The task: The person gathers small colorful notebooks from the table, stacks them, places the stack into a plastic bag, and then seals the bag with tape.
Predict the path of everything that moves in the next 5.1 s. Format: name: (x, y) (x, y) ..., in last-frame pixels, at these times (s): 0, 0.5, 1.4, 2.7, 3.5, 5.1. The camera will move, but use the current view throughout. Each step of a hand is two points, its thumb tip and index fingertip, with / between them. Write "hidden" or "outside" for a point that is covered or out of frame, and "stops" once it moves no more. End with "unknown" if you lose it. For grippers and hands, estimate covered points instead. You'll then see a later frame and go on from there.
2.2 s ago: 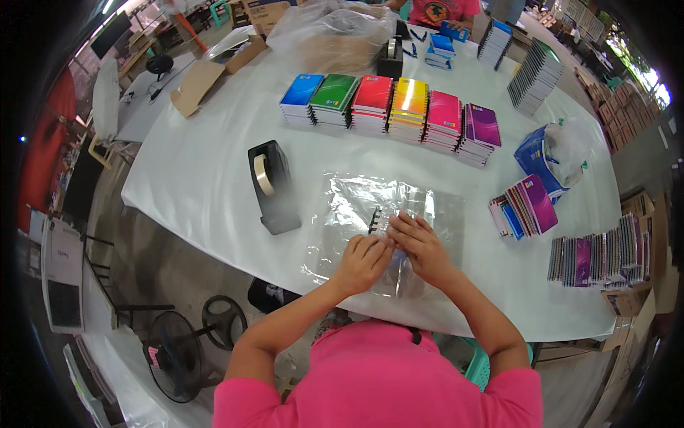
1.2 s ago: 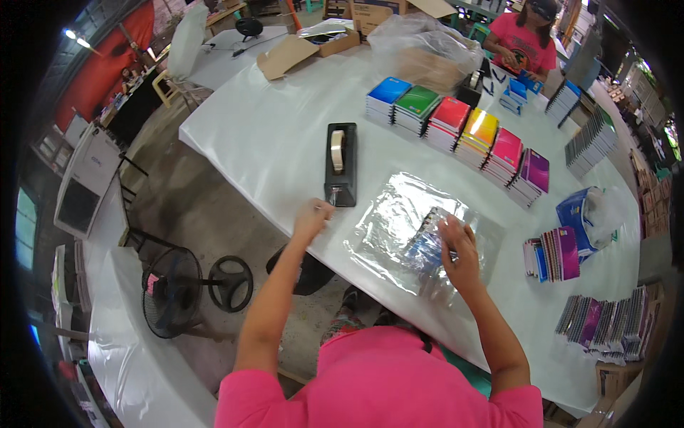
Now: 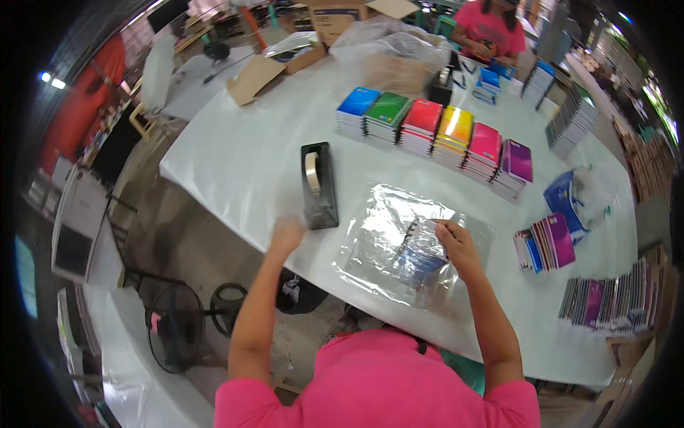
plastic-wrapped stack of spiral notebooks: (424, 248) (421, 251) (607, 301) (605, 293) stops
stack of small colorful spiral notebooks: (556, 241) (556, 241) (556, 241) (420, 256) (422, 273) (427, 248)
clear plastic wrapping sheet: (398, 233) (398, 233) (398, 233) (398, 233) (398, 233) (437, 252)
left hand: (307, 222)/(300, 229) (409, 240)/(390, 216) (574, 311)/(597, 309) (401, 279)/(425, 228) (408, 290)/(413, 250) (435, 309)/(446, 303)
right hand: (437, 225)/(430, 226) (423, 236)/(425, 228) (583, 347)/(583, 341) (439, 272)/(444, 248) (407, 285)/(436, 259) (458, 274)/(456, 287)

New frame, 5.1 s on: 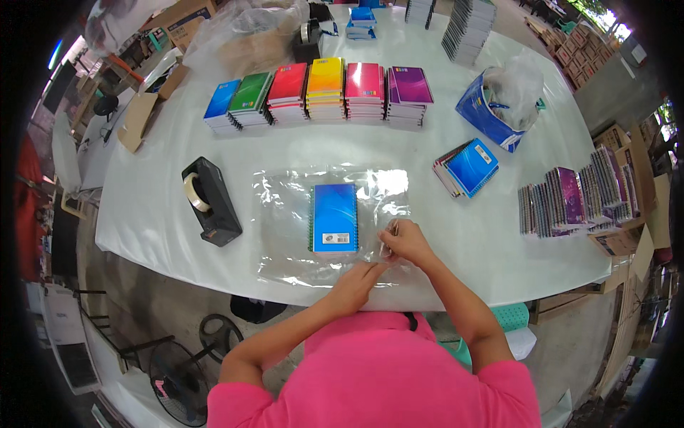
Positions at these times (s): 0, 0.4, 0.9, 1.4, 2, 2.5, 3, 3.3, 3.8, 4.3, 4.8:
left hand: (369, 277)/(378, 267) (334, 205)/(318, 184) (344, 166)/(352, 155) (356, 188)/(365, 184) (295, 182)/(296, 177) (324, 228)/(316, 230) (342, 233)/(334, 227) (344, 237)/(334, 230) (199, 217)/(202, 227) (293, 217)/(283, 218) (328, 214)/(307, 194)
right hand: (379, 232)/(384, 246) (332, 244)/(342, 241) (336, 251)/(336, 236) (335, 249)/(335, 217) (334, 250)/(332, 212) (336, 249)/(333, 204) (316, 196)/(304, 174) (350, 221)/(329, 208) (337, 217)/(342, 213) (344, 234)/(336, 181) (346, 219)/(360, 197)

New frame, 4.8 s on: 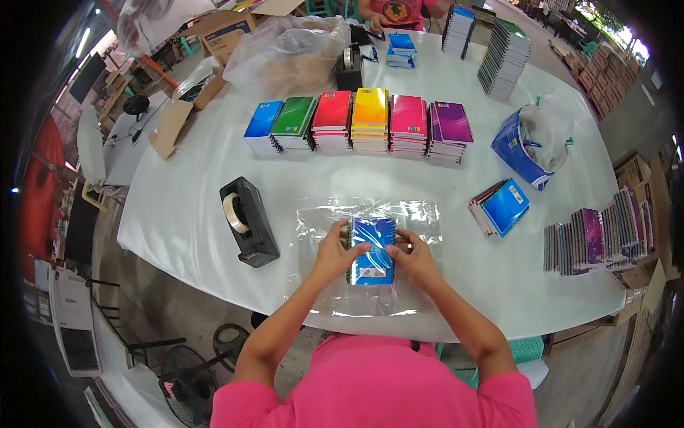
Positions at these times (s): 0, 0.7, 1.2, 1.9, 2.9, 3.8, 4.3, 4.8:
stack of small colorful spiral notebooks: (372, 251) (375, 245) (372, 245) (377, 250) (371, 254) (375, 249) (369, 242) (352, 246)
clear plastic wrapping sheet: (372, 254) (373, 253) (371, 253) (376, 248) (370, 257) (375, 251) (369, 247) (353, 252)
left hand: (368, 246)/(347, 224) (372, 232)/(370, 211) (335, 269)/(332, 237) (360, 244)/(364, 228) (254, 268)/(260, 275) (357, 256)/(335, 246) (370, 268)/(364, 242) (343, 290)/(344, 269)
right hand: (385, 252)/(398, 231) (390, 266)/(399, 243) (382, 266)/(380, 248) (378, 243)/(377, 225) (389, 259)/(377, 251) (388, 267)/(385, 243) (394, 264)/(389, 219) (405, 250)/(400, 224)

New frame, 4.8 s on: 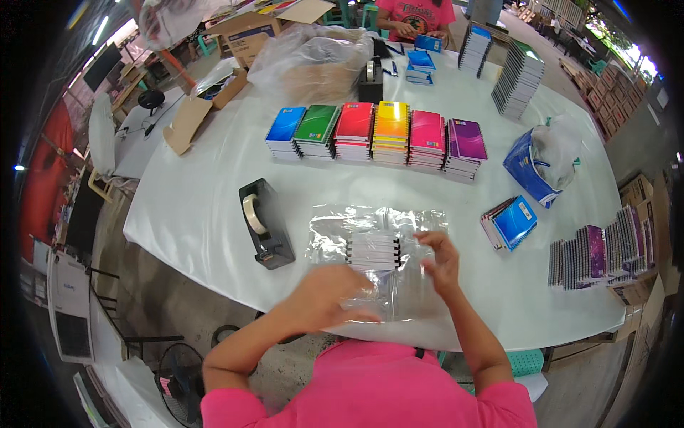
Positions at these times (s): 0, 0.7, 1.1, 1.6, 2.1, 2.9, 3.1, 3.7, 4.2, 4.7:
stack of small colorful spiral notebooks: (373, 253) (374, 258) (371, 258) (375, 265) (378, 267) (362, 267) (382, 260) (376, 250) (377, 266) (370, 262)
clear plastic wrapping sheet: (374, 258) (374, 262) (372, 262) (375, 267) (377, 269) (362, 267) (382, 260) (376, 250) (377, 267) (370, 262)
left hand: (362, 294)/(364, 274) (350, 260)/(363, 251) (352, 325)/(364, 320) (359, 261)/(358, 254) (368, 261)/(364, 258) (340, 275)/(351, 260) (391, 273)/(397, 264) (379, 256)/(377, 224) (375, 262)/(374, 259) (368, 279)/(367, 263)
right hand: (422, 260)/(417, 235) (392, 275)/(393, 257) (386, 274)/(379, 260) (385, 277)/(370, 265) (388, 274)/(371, 266) (382, 279)/(372, 266) (391, 271)/(387, 262) (384, 251)/(394, 231) (386, 253)/(385, 247) (384, 264)/(379, 257)

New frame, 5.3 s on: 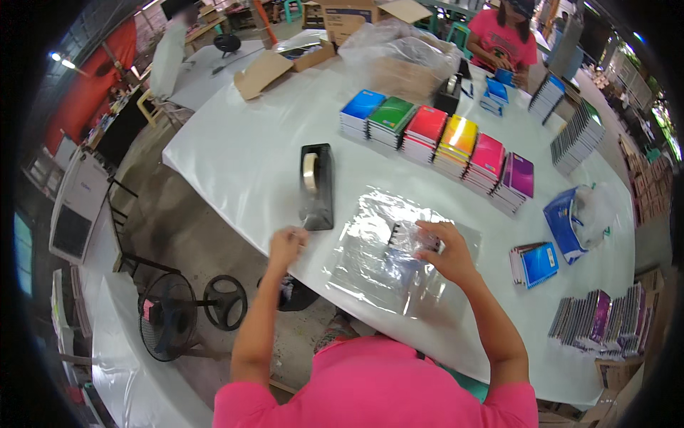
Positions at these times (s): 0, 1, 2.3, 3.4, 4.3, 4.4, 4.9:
stack of small colorful spiral notebooks: (411, 247) (421, 255) (409, 249) (412, 247) (500, 312) (569, 332) (613, 304)
clear plastic wrapping sheet: (411, 247) (424, 250) (411, 248) (413, 247) (507, 318) (576, 339) (616, 315)
left hand: (301, 234)/(300, 240) (421, 254)/(410, 248) (392, 264)/(403, 252) (363, 253)/(365, 263) (473, 308)/(506, 292) (548, 319)/(579, 311) (586, 314)/(609, 302)
right hand: (417, 257)/(417, 229) (419, 240)/(413, 233) (414, 255)/(410, 235) (416, 261)/(423, 225) (516, 317)/(506, 309) (521, 371)/(515, 361) outside

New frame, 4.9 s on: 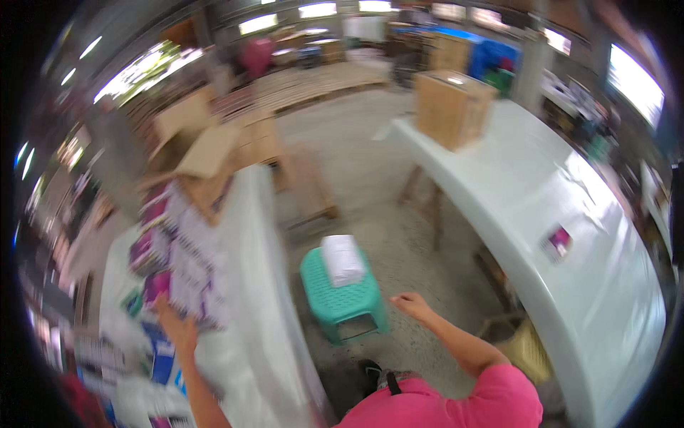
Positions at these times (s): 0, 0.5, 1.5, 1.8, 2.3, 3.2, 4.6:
stack of small colorful spiral notebooks: (558, 243) (558, 243) (527, 235) (411, 347) outside outside outside
left hand: (187, 313)/(163, 294) (371, 279)/(367, 260) (492, 235)/(495, 246) (399, 323)/(404, 320) outside outside outside
right hand: (394, 299)/(393, 302) (514, 282)/(511, 284) (524, 247)/(522, 233) (430, 338)/(410, 332) outside outside outside

